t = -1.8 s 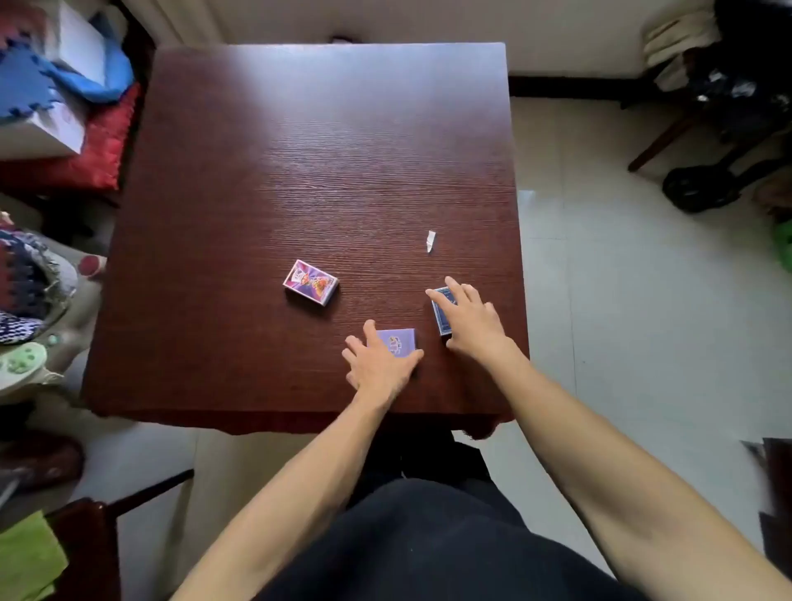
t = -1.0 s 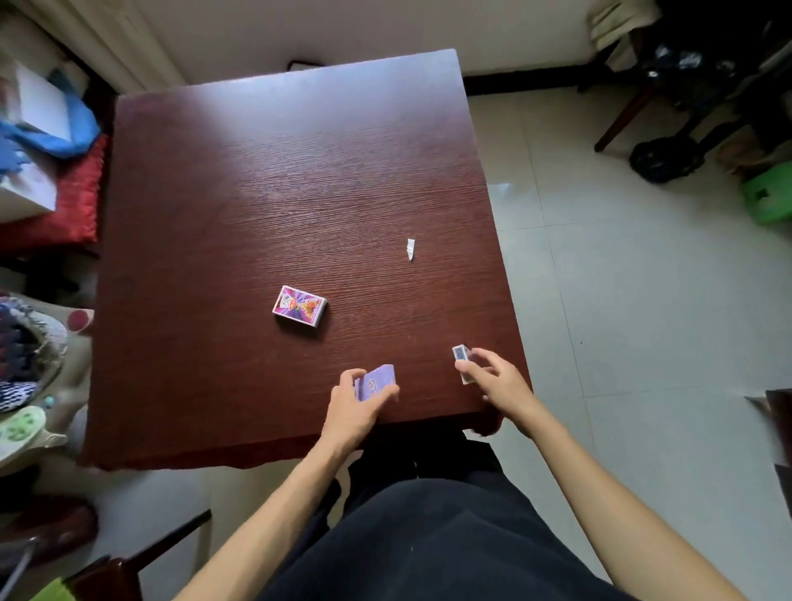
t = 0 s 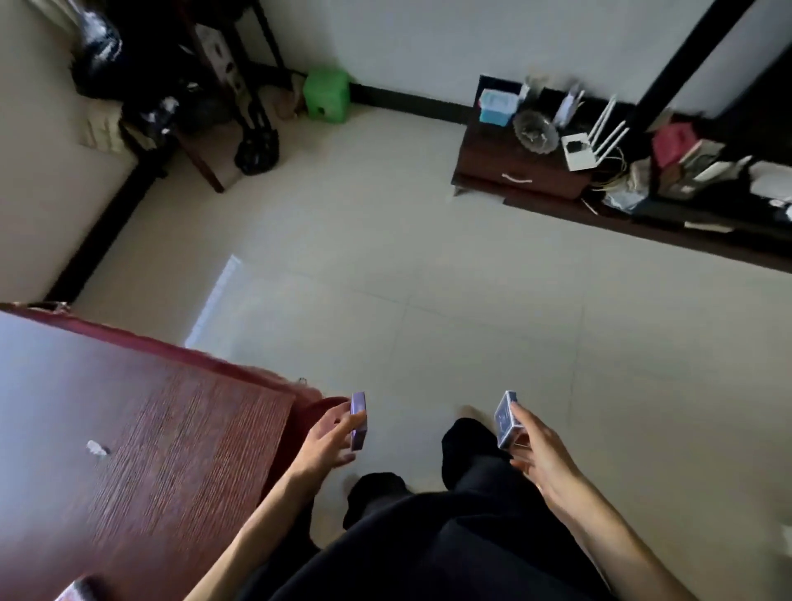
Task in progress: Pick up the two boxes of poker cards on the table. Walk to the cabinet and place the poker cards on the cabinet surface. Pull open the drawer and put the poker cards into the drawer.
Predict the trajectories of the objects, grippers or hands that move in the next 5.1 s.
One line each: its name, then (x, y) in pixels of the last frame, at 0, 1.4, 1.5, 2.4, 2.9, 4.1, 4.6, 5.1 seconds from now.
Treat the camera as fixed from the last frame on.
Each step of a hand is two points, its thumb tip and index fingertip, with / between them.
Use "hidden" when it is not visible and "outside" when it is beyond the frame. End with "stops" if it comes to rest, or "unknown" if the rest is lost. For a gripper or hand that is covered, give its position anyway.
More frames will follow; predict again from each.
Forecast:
lavender card box: (359, 419) (513, 132) (516, 120) (501, 55) (486, 98) (482, 142) stops
dark blue card box: (509, 420) (599, 187) (599, 170) (561, 67) (520, 105) (498, 140) stops
left hand: (364, 417)/(367, 413) (520, 118)/(522, 129) (524, 104)/(523, 116) (514, 33)/(494, 57) (495, 95)/(485, 87) (483, 146)/(484, 126) (487, 150)/(486, 155) (493, 160)/(494, 159)
right hand: (509, 410)/(501, 419) (615, 164)/(596, 194) (614, 146)/(597, 177) (561, 42)/(562, 73) (514, 100)/(523, 100) (502, 143)/(502, 128) (512, 167)/(512, 170) (513, 181)/(515, 179)

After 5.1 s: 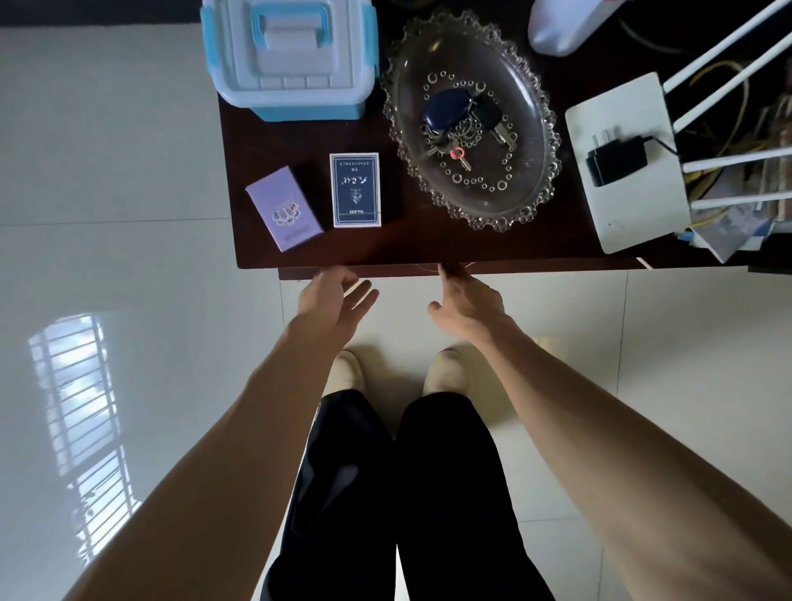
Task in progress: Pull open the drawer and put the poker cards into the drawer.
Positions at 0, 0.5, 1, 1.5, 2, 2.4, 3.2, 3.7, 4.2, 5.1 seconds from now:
lavender card box: (285, 208) (285, 208) (285, 208) (285, 208) (285, 208) (285, 208) (285, 208) (295, 206) (336, 288) (435, 369)
dark blue card box: (355, 190) (355, 190) (355, 190) (355, 190) (355, 190) (355, 190) (355, 190) (345, 192) (402, 278) (546, 322)
dark wooden drawer: (443, 269) (453, 277) (452, 290) (449, 305) (448, 342) (445, 364) stops
left hand: (357, 284)/(358, 278) (355, 281)/(357, 282) (353, 294)/(351, 299) (354, 316)/(353, 322) (358, 370)/(357, 374) (360, 399)/(359, 405) (311, 300)/(292, 276) (304, 253)/(272, 163) (359, 323)/(307, 252) (461, 386)/(417, 341)
right hand: (435, 302)/(441, 267) (430, 325)/(440, 283) (512, 280)/(491, 313) (536, 312)/(527, 333) (533, 365)/(525, 385) (529, 396)/(521, 418) (386, 297)/(399, 265) (365, 217)/(339, 142) (386, 314)/(422, 241) (525, 330)/(555, 327)

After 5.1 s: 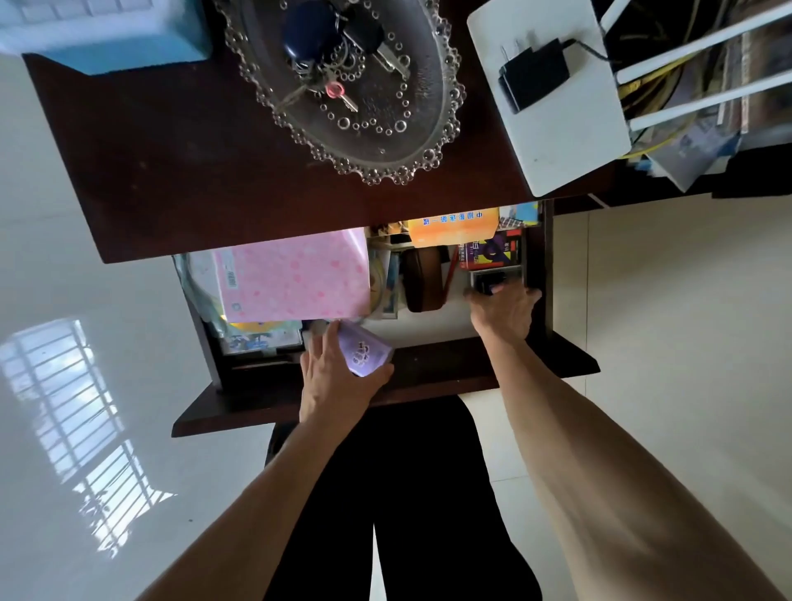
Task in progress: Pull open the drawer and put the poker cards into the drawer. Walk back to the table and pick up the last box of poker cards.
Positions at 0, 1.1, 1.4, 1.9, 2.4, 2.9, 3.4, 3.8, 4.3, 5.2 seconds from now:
lavender card box: (363, 349) (362, 375) (424, 343) (482, 319) (487, 319) (507, 327) (507, 327) (507, 327) hidden hidden
left hand: (391, 366)/(340, 321) (373, 412)/(358, 291) (348, 386)/(331, 336) (337, 398)/(334, 385) (335, 399)/(333, 388) outside unknown
right hand: (467, 293)/(502, 285) (355, 396)/(357, 334) (411, 375)/(434, 324) (468, 333)/(503, 301) (477, 328)/(498, 319) outside unknown

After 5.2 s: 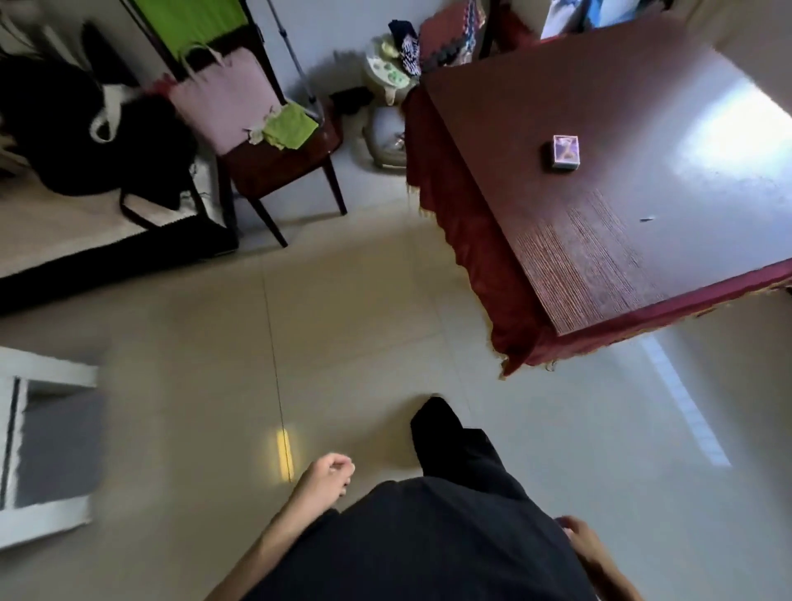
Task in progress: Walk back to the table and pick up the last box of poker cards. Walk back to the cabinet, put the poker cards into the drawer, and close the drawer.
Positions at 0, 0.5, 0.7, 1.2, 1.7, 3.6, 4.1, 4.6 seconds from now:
colorful red and purple card box: (566, 151) (566, 151) (566, 151) (566, 151) (566, 151) (353, 374) (305, 503) outside
right hand: (554, 536)/(551, 538) (457, 293)/(454, 297) (454, 272)/(452, 277) (458, 332)/(450, 335) (529, 186)/(527, 190) (358, 362)/(364, 387) (313, 495)/(306, 531) outside

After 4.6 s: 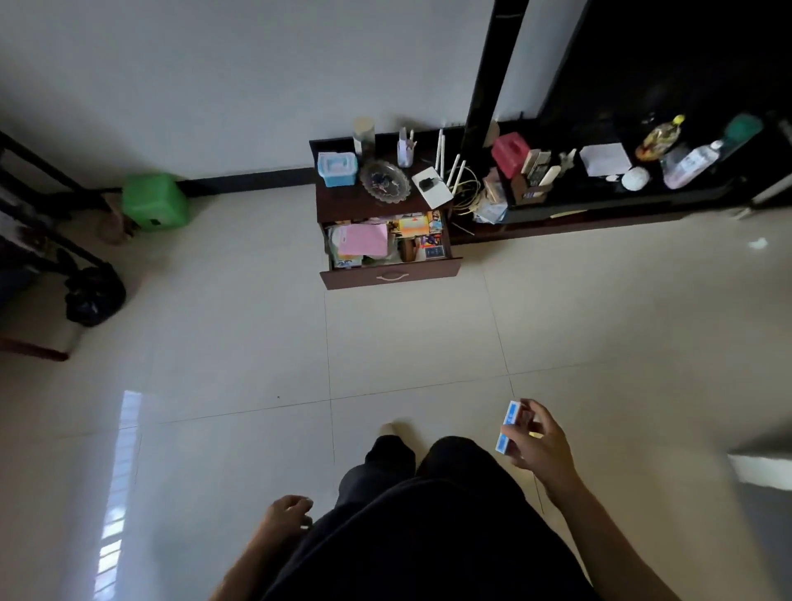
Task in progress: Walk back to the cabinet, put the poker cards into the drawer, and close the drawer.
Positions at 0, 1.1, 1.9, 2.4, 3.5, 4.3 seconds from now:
colorful red and purple card box: (512, 427) (457, 198) (419, 216) (425, 253) hidden (430, 248)
left hand: (313, 506)/(312, 515) (319, 269)/(320, 278) (350, 240)/(352, 244) (374, 268)/(371, 265) (373, 270)/(371, 266) (365, 260)/(366, 265)
right hand: (504, 431)/(516, 407) (452, 197)/(460, 193) (419, 227)/(418, 218) (430, 259)/(420, 255) (418, 261)/(423, 254) (421, 253)/(423, 258)

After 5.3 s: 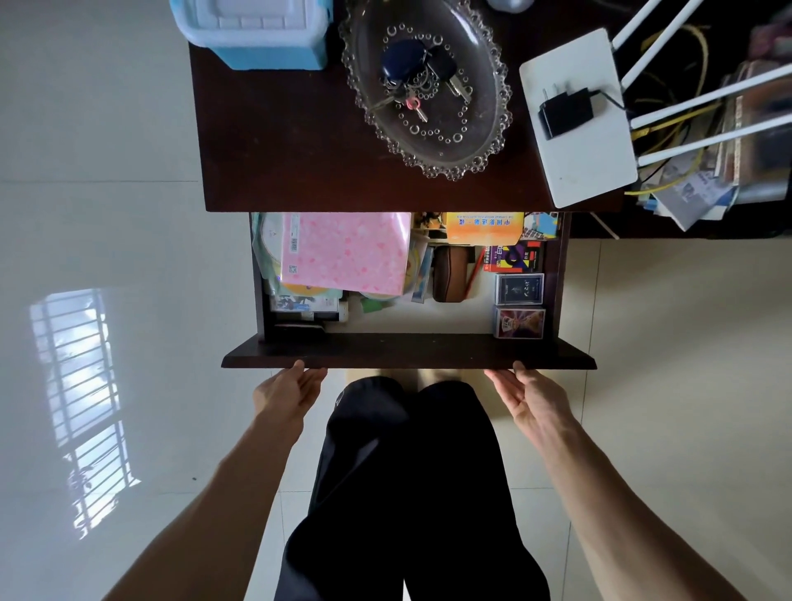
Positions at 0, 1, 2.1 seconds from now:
dark wooden drawer: (410, 326) (413, 291) (408, 216)
left hand: (304, 365)/(310, 369) (303, 318)/(310, 322) (305, 213)/(302, 207)
right hand: (508, 372)/(504, 370) (517, 325)/(513, 322) (523, 236)/(517, 216)

